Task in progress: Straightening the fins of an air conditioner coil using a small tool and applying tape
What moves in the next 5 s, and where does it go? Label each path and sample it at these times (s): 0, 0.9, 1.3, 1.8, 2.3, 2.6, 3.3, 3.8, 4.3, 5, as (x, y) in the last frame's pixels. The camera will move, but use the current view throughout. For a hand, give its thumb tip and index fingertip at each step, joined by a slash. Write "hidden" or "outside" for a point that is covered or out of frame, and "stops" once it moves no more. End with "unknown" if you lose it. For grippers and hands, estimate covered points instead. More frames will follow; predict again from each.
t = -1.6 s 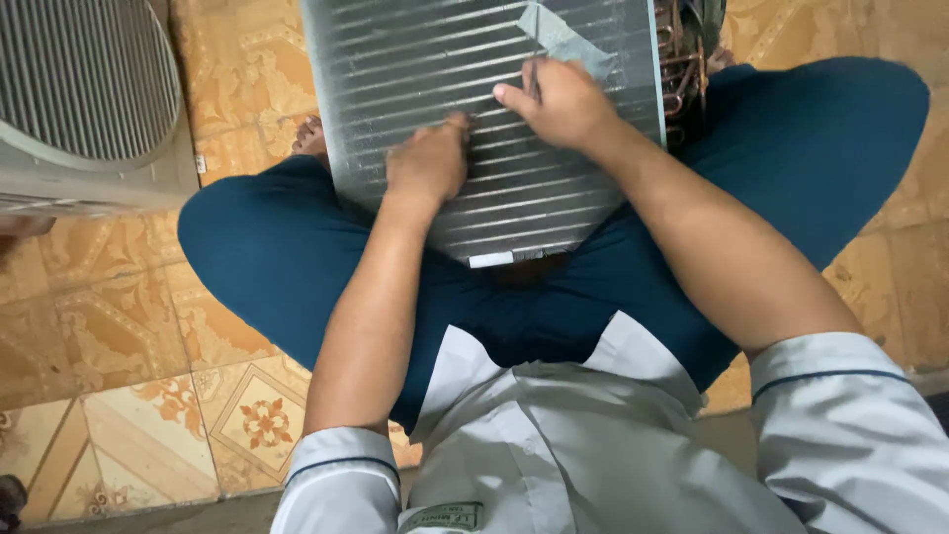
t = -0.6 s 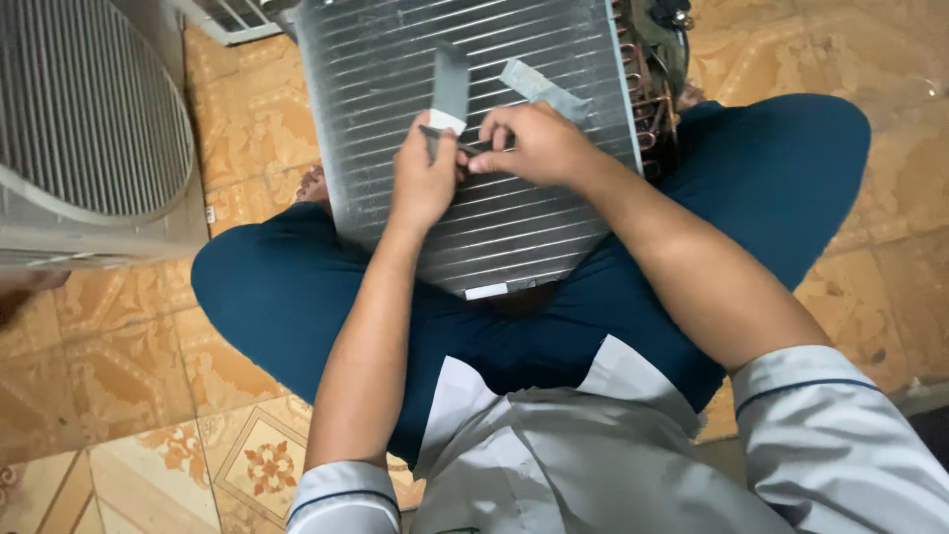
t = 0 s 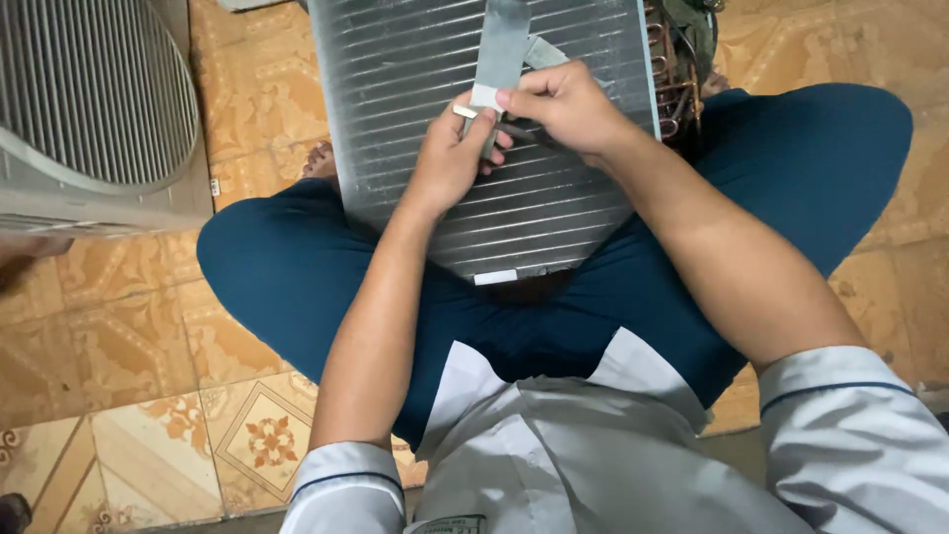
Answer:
thin dark metal tool: (497, 125) (481, 132) (484, 132) (500, 148) (490, 142) (490, 143) (489, 140) (495, 140) stops
grey strip with white band: (491, 82) (541, 134) (544, 161) stops
left hand: (487, 115)/(498, 91) (486, 124)/(494, 144) (487, 122)/(496, 145) (507, 160)/(517, 157) (500, 155)/(508, 153) (503, 155)/(507, 156) (505, 152)/(508, 156) (509, 153)/(511, 156) (506, 156)/(510, 151) (503, 156)/(517, 138)
right hand: (507, 99)/(506, 115) (571, 158)/(556, 133) (579, 170)/(554, 132) (578, 184)/(574, 156) (579, 176)/(575, 153) (577, 185)/(575, 154) (575, 189)/(573, 159) (575, 190)/(570, 155) (575, 187)/(570, 154) (576, 179)/(575, 156)

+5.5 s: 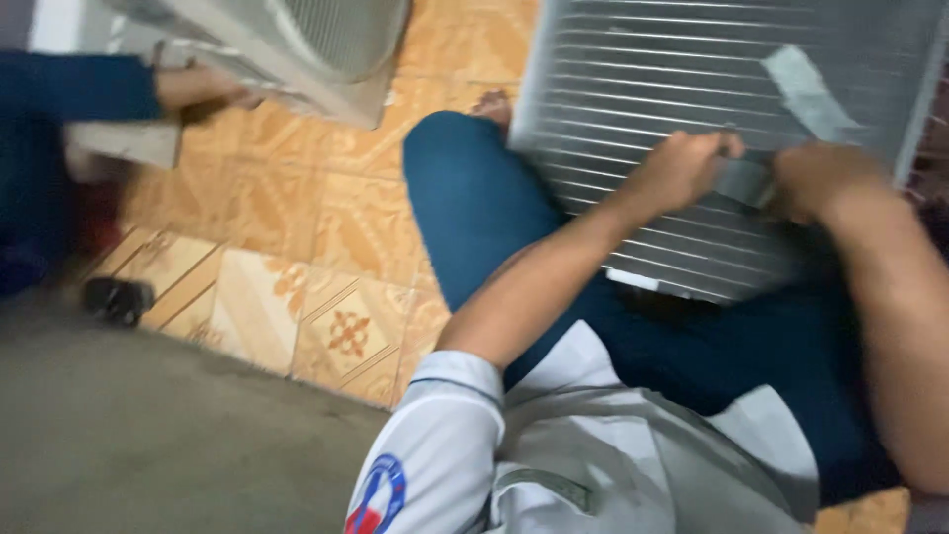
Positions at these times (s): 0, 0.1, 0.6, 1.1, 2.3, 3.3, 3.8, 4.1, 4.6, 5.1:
thin dark metal tool: (727, 145) (759, 139) (747, 120) (603, 147) (619, 155) (621, 151) (606, 115) (602, 127) (556, 114) (549, 108)
grey strip with white band: (746, 182) (779, 186) (777, 182) (655, 189) (661, 184) (655, 183) (646, 177) (683, 179) (703, 153) (601, 163)
left hand: (719, 156)/(742, 159) (747, 153)/(767, 160) (739, 142)/(757, 131) (621, 163)/(622, 154) (622, 173)/(632, 170) (623, 167)/(637, 170) (614, 134)/(600, 134) (615, 132)/(601, 139) (558, 123)/(560, 118) (564, 125)/(569, 123)
right hand: (791, 219)/(803, 202) (826, 219)/(837, 212) (823, 213)/(833, 199) (690, 188)/(693, 186) (690, 197)/(704, 189) (689, 205)/(699, 184) (664, 209)/(666, 169) (725, 190)/(727, 175) (730, 158)/(745, 146) (612, 177)/(624, 169)

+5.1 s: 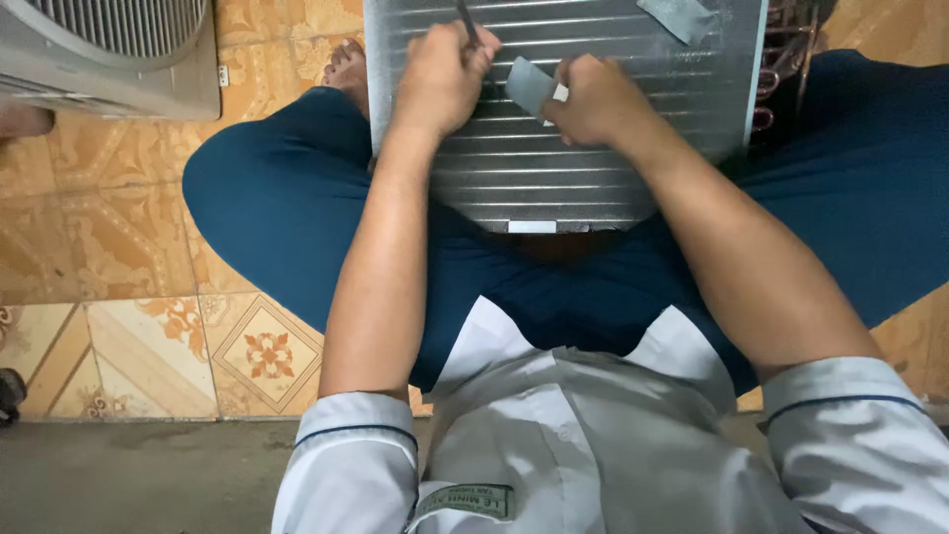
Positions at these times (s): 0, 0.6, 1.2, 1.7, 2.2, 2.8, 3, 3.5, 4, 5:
thin dark metal tool: (469, 25) (495, 32) (487, 40) (480, 36) (479, 32) (482, 37) (484, 42) (481, 48) (487, 48) (486, 13)
grey strip with white band: (538, 90) (543, 91) (536, 93) (535, 96) (532, 97) (533, 104) (532, 106) (530, 109) (531, 111) (544, 112)
left hand: (489, 46)/(495, 43) (505, 52)/(503, 48) (503, 66)/(497, 68) (504, 55)/(496, 62) (508, 58)/(494, 69) (508, 72)/(497, 78) (507, 77)/(498, 83) (498, 79)/(493, 83) (499, 77)/(509, 81) (503, 49)/(498, 34)
right hand: (551, 105)/(564, 95) (557, 104)/(565, 93) (551, 101)/(559, 98) (553, 111)/(557, 105) (551, 109)/(555, 101) (550, 117)/(554, 106) (547, 121)/(555, 116) (545, 125)/(554, 117) (544, 126)/(552, 118) (565, 127)/(579, 94)

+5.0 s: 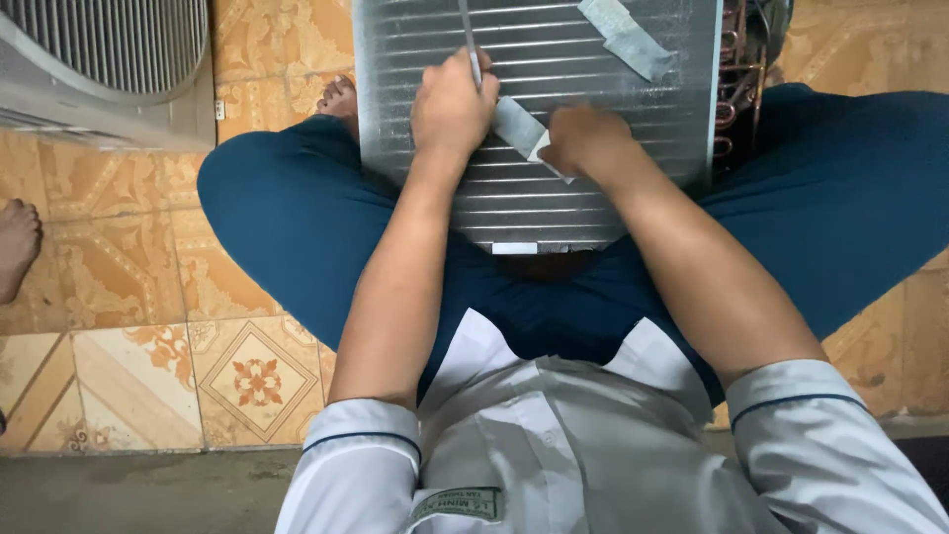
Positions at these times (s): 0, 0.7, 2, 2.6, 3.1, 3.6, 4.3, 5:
thin dark metal tool: (472, 47) (443, 38) (459, 70) (461, 81) (455, 88) (452, 92) (457, 92) (475, 101)
grey strip with white band: (528, 136) (530, 141) (522, 123) (521, 128) (517, 118) (516, 122) (524, 119) (527, 138)
left hand: (488, 79)/(483, 66) (466, 45)/(469, 35) (478, 106)/(486, 100) (474, 117)/(490, 106) (474, 120)/(487, 107) (469, 111)/(491, 111) (469, 115)/(490, 116) (487, 121)/(504, 108)
right hand: (548, 150)/(560, 120) (533, 83)/(543, 67) (533, 145)/(552, 108) (538, 145)/(548, 117) (538, 117)/(533, 99) (536, 121)/(530, 104) (547, 127)/(540, 109) (549, 145)/(547, 128)

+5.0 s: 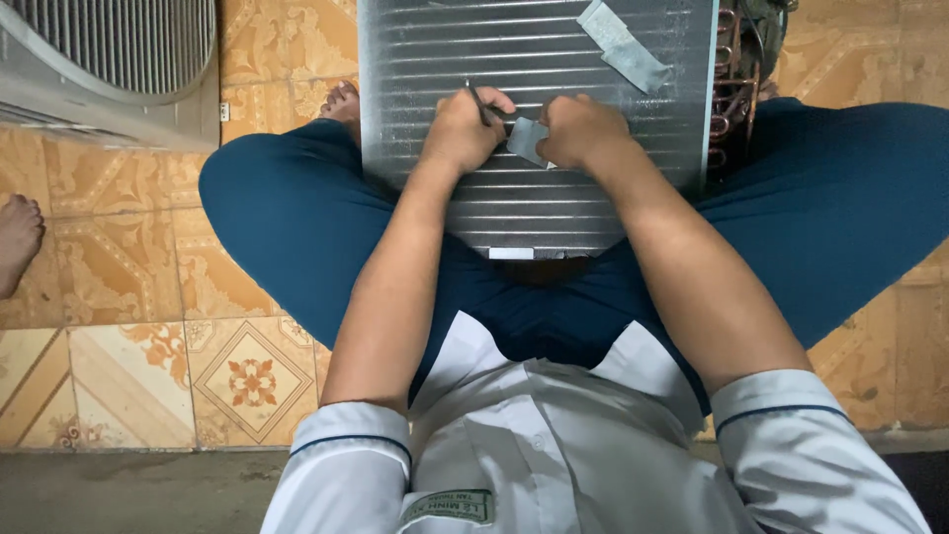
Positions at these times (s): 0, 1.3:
thin dark metal tool: (479, 105) (474, 86)

